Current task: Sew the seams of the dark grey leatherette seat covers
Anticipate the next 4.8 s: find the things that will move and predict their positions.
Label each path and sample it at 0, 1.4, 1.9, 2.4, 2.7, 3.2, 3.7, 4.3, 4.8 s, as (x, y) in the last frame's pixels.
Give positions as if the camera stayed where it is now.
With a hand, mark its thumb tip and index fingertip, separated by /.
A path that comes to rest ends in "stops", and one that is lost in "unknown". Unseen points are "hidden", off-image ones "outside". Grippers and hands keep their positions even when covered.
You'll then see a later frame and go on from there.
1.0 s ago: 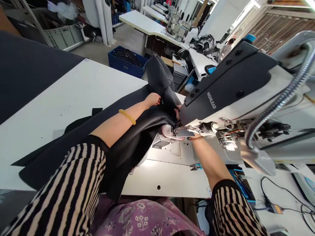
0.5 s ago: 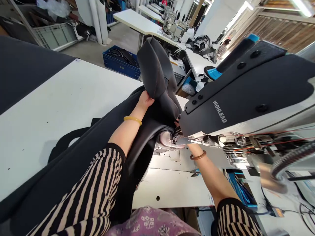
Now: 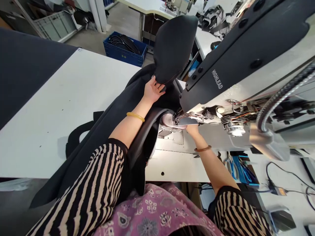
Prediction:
dark grey leatherette seat cover: (125, 125) (130, 118) (130, 117) (127, 116) (123, 121) (157, 85) hidden hidden hidden
blue-handled thread snips: hidden hidden hidden (194, 128) (200, 153) (203, 159) hidden hidden hidden
left hand: (153, 76)/(160, 77) (164, 86)/(162, 82) (163, 88)/(164, 81) (166, 151)/(182, 153) (109, 168)/(100, 148) (125, 89)/(125, 75) outside unknown

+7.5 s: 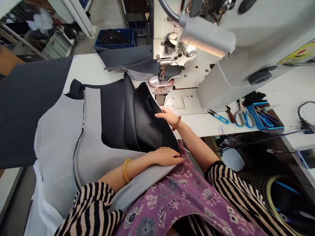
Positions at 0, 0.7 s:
dark leatherette seat cover with light grey backing: (106, 134) (113, 117)
left hand: (185, 160)/(176, 165) (145, 108)/(141, 112)
right hand: (152, 116)/(154, 114) (161, 122)/(156, 119)

